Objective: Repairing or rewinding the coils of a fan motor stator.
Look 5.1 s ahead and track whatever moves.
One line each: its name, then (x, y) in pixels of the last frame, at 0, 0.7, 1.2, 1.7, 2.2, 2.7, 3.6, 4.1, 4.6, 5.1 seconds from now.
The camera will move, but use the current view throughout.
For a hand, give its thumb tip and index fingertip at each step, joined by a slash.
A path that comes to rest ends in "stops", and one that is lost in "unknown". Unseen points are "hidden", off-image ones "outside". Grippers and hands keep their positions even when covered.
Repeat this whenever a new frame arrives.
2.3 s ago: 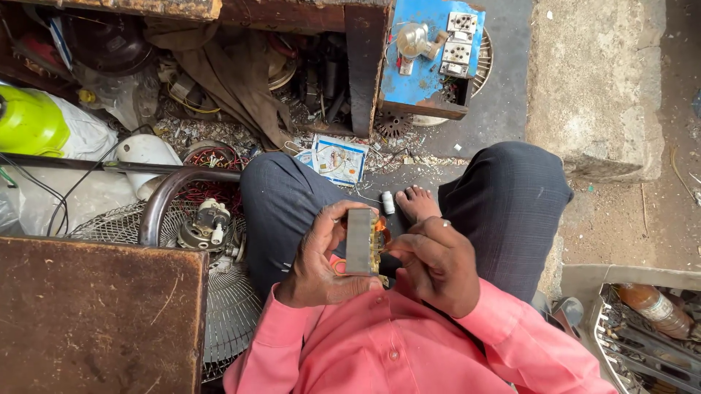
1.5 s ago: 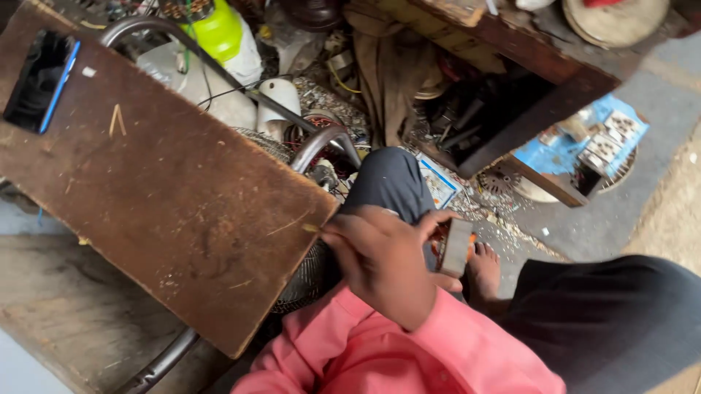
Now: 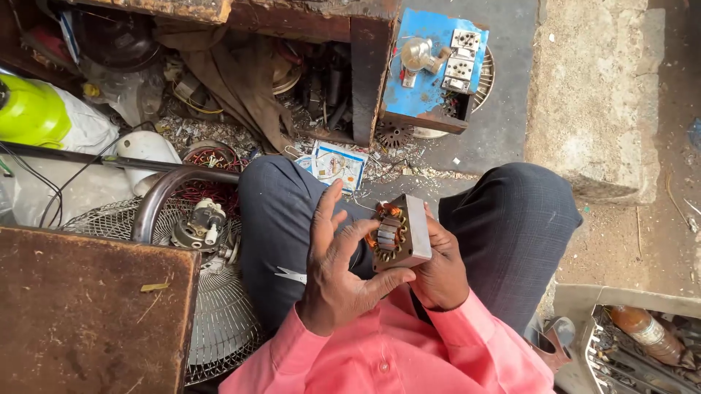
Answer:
square metal stator with copper coils: (402, 232) (395, 234) (390, 235) (370, 242) (364, 247) (362, 240) (369, 244) (371, 243) (370, 242) (393, 251)
left hand: (413, 280)/(375, 219) (405, 277)/(377, 218) (389, 290)/(368, 209) (372, 286)/(371, 204) (363, 293)/(370, 207) (360, 289)/(370, 203) (367, 290)/(368, 203) (373, 293)/(370, 203) (376, 294)/(368, 202) (404, 291)/(388, 207)
right hand: (402, 231)/(390, 218) (408, 233)/(399, 208) (399, 236)/(388, 214) (394, 243)/(380, 225) (389, 250)/(381, 236) (394, 252)/(386, 230) (402, 241)/(388, 227) (391, 245)/(385, 228) (399, 244)/(401, 233) (400, 243)/(394, 215)

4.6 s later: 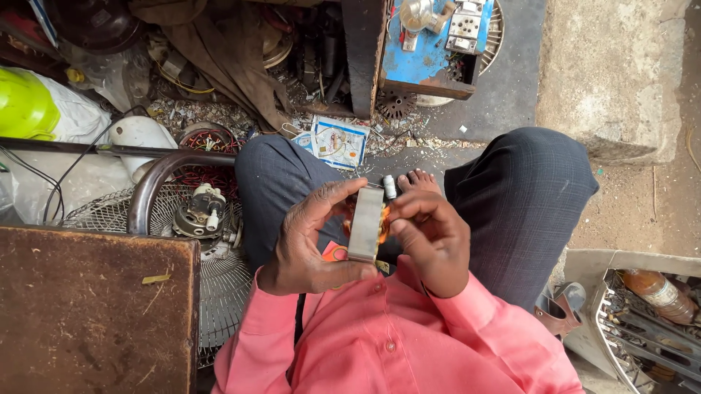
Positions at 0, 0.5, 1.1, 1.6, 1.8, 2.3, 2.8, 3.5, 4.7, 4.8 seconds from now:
square metal stator with copper coils: (367, 224) (391, 232) (412, 221) (407, 228) (403, 228) (401, 231) (377, 224) (372, 228) (363, 236) (361, 235)
left hand: (374, 278)/(362, 183) (404, 273)/(383, 187) (427, 307)/(383, 268) (426, 319)/(377, 287) (421, 324)/(371, 288) (403, 285)/(362, 275) (365, 252)/(337, 258) (357, 246)/(331, 244) (360, 248)/(359, 190) (359, 243)/(353, 185)
right hand: (398, 224)/(399, 213) (399, 223)/(391, 194) (408, 211)/(406, 171) (407, 214)/(397, 188) (404, 223)/(395, 194) (407, 225)/(393, 202) (400, 227)/(385, 206) (396, 232)/(383, 212) (386, 248)/(368, 226) (389, 247)/(381, 224)

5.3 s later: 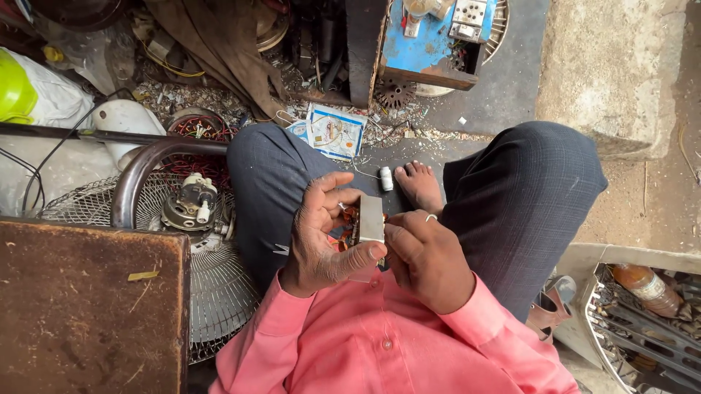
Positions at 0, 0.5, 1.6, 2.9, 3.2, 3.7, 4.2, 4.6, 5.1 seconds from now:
square metal stator with copper coils: (366, 228) (367, 229) (339, 215) (333, 234) (362, 232) (408, 231) (407, 233) (406, 232) (397, 233)
small yellow insulation strip: hidden hidden (386, 227) (132, 263) stops
left hand: (379, 255)/(350, 177) (380, 258)/(349, 180) (355, 243)/(320, 168) (310, 226)/(325, 166) (368, 239)/(346, 169) (380, 230)/(342, 165) (416, 281)/(349, 216) (411, 271)/(355, 205) (402, 272)/(361, 184)
right hand: (386, 250)/(382, 228) (379, 254)/(383, 227) (401, 239)/(399, 230) (390, 227)/(387, 206) (377, 232)/(375, 197) (396, 224)/(390, 185) (400, 219)/(397, 181) (398, 223)/(399, 179) (395, 228)/(393, 187)

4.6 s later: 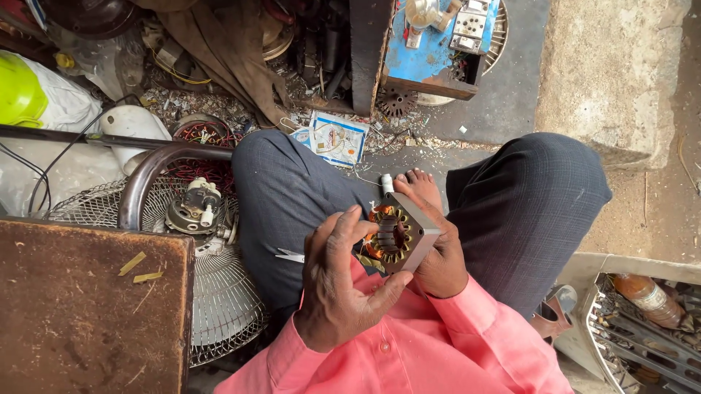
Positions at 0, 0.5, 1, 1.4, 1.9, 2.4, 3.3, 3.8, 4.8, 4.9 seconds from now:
square metal stator with copper coils: (402, 234) (394, 235) (378, 231) (372, 232) (369, 234) (364, 232) (367, 238) (354, 230) stops
left hand: (407, 273)/(351, 207) (398, 274)/(358, 186) (360, 249)/(363, 221) (347, 246)/(365, 221) (345, 252)/(366, 223) (337, 255)/(340, 196) (340, 259)/(334, 185) (326, 254)/(316, 175) stops
right hand: (395, 226)/(396, 182) (392, 231)/(390, 191) (396, 233)/(389, 195) (391, 240)/(386, 200) (390, 243)/(385, 203) (394, 239)/(401, 205) (384, 246)/(382, 239) (379, 244)/(383, 231) (388, 237)/(392, 225) (382, 238)/(385, 227)

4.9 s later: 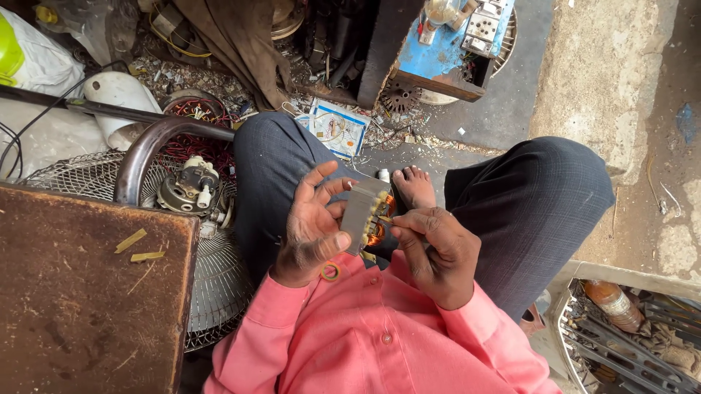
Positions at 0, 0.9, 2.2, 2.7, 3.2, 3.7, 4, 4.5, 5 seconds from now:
square metal stator with copper coils: (365, 216) (361, 209) (382, 230) (390, 240) (412, 234) (425, 238) (444, 265) (446, 318) (444, 323)
small yellow insulation strip: (386, 219) (327, 296) (134, 248) (134, 248) (134, 248) (134, 248) (134, 248) hidden hidden
left hand: (342, 240)/(332, 163) (342, 240)/(313, 153) (364, 256)/(356, 177) (378, 291)/(354, 163) (401, 290)/(350, 174) (417, 286)/(369, 179) (427, 303)/(412, 222) (411, 309)/(419, 296) (415, 313)/(408, 306)
right hand: (395, 230)/(400, 219) (347, 291)/(343, 292) (413, 228)/(409, 188) (430, 253)/(419, 238) (435, 247)/(426, 234) (426, 243)/(414, 221) (433, 265)/(430, 231) (442, 315)/(436, 280) (447, 329)/(439, 284)

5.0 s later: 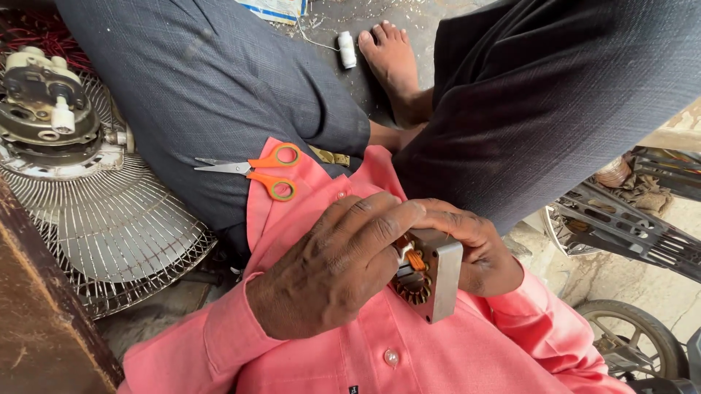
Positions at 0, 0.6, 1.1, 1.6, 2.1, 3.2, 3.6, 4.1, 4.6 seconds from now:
square metal stator with copper coils: (429, 274) (425, 265) (420, 270) (420, 266) (419, 261) (417, 251) (412, 249) (408, 242) (415, 252)
left hand: (388, 270)/(377, 264) (378, 259)/(373, 251) (380, 263)/(378, 255) (377, 262)/(377, 255) (381, 260)/(388, 248) (385, 241)/(372, 229) (370, 238)/(366, 229) (373, 235)/(355, 244) (381, 265)/(371, 265)
right hand: (433, 272)/(417, 221) (434, 272)/(412, 205) (428, 281)/(405, 213) (424, 281)/(400, 213) (426, 277)/(397, 211) (433, 229)/(400, 204) (420, 232)/(391, 208) (420, 229)/(389, 209) (425, 234)/(392, 214)

